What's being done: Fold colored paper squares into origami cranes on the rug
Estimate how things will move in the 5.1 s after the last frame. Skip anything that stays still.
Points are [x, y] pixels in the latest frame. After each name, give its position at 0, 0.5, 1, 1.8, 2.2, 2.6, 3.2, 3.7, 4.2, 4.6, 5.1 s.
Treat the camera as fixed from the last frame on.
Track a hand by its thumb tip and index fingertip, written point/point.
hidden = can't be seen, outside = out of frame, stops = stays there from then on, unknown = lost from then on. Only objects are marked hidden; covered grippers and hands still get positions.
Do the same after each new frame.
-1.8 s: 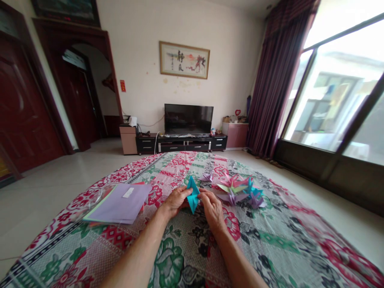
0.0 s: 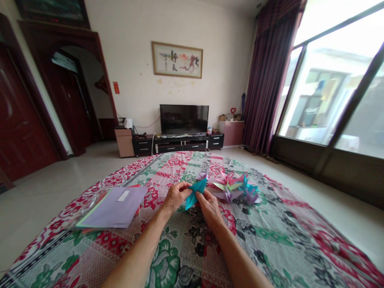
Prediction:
teal folded origami paper: [195, 193] [195, 194] [194, 196] [192, 194] [191, 193] [195, 191] [193, 183] [194, 189] [192, 189] stops
left hand: [192, 190]/[193, 188] [193, 191]/[194, 187] [194, 192]/[190, 195] [193, 191]/[190, 194] [193, 192]/[191, 194] [188, 181]/[187, 186] [195, 190]/[197, 189] [194, 188]/[197, 190] [191, 188]/[195, 188] [189, 187]/[194, 189] [191, 193]/[196, 191]
right hand: [196, 192]/[194, 194] [193, 194]/[191, 191] [193, 194]/[193, 191] [195, 192]/[193, 189] [194, 193]/[196, 189] [199, 190]/[200, 187] [198, 196]/[194, 187] [199, 192]/[200, 182] [195, 194]/[196, 187] [197, 194]/[198, 191] [203, 194]/[198, 190]

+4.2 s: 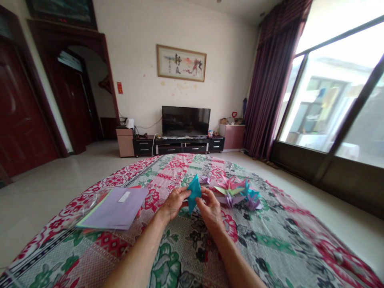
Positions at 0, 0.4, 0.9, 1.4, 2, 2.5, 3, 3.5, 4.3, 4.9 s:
teal folded origami paper: [194, 193] [194, 193] [195, 195] [197, 194] [195, 204] [194, 202] [192, 207] [189, 209] [196, 208] [197, 207]
left hand: [193, 191]/[197, 191] [191, 190]/[195, 193] [193, 196]/[198, 195] [197, 193]/[201, 193] [196, 200]/[200, 189] [189, 200]/[191, 193] [190, 202]/[193, 205] [187, 202]/[190, 203] [188, 211]/[197, 206] [190, 211]/[198, 210]
right hand: [197, 198]/[198, 190] [198, 197]/[199, 195] [204, 198]/[200, 194] [199, 195]/[202, 187] [198, 198]/[195, 194] [199, 198]/[206, 189] [199, 203]/[198, 194] [195, 208]/[191, 208] [207, 206]/[203, 202] [206, 203]/[205, 204]

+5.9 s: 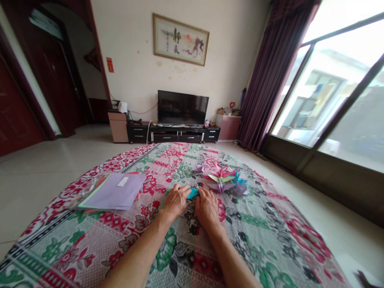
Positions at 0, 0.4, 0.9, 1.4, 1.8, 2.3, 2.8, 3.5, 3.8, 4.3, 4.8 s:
teal folded origami paper: [193, 193] [195, 192] [189, 188] [189, 189] [189, 189] [187, 189] [186, 189] [181, 189] stops
left hand: [186, 195]/[192, 196] [192, 196]/[192, 194] [185, 193]/[192, 188] [184, 192]/[191, 188] [184, 194]/[191, 189] [183, 193]/[186, 186] [183, 194]/[185, 185] [175, 194]/[182, 185] [176, 192]/[181, 189] [177, 190]/[179, 191] [179, 188]/[178, 192]
right hand: [200, 196]/[198, 190] [205, 195]/[202, 191] [198, 194]/[193, 188] [198, 195]/[194, 189] [197, 194]/[193, 188] [191, 196]/[188, 189] [191, 197]/[190, 189] [189, 196]/[183, 189] [186, 194]/[181, 192] [183, 191]/[180, 193] [184, 189]/[183, 191]

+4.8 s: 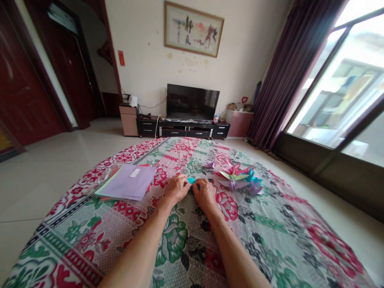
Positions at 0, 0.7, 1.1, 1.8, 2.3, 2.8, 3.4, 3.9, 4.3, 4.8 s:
left hand: [189, 183]/[188, 187] [187, 182]/[187, 186] [187, 182]/[188, 186] [187, 182]/[187, 183] [187, 184]/[189, 183] [184, 184]/[189, 183] [182, 181]/[188, 177] stops
right hand: [195, 184]/[193, 187] [197, 185]/[196, 188] [197, 184]/[196, 187] [197, 184]/[196, 188] [198, 185]/[196, 185] [200, 185]/[198, 185] [201, 185]/[198, 180] stops

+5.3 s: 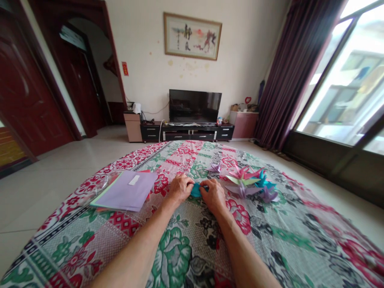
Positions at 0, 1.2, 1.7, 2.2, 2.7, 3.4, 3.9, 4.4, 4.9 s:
left hand: [191, 184]/[193, 185] [191, 184]/[196, 185] [188, 187]/[196, 188] [188, 187]/[197, 188] [191, 185]/[197, 186] [193, 184]/[197, 186] [192, 187]/[199, 190] stops

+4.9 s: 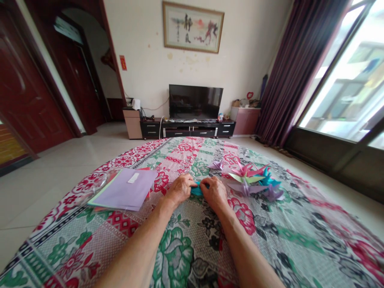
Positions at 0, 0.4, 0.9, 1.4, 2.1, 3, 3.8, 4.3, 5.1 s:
right hand: [203, 183]/[201, 185] [203, 184]/[201, 186] [202, 184]/[200, 186] [202, 185]/[199, 185] [205, 193]/[198, 187] [204, 193]/[197, 184] [200, 189]/[197, 186] [201, 189]/[198, 177] [207, 184]/[201, 182]

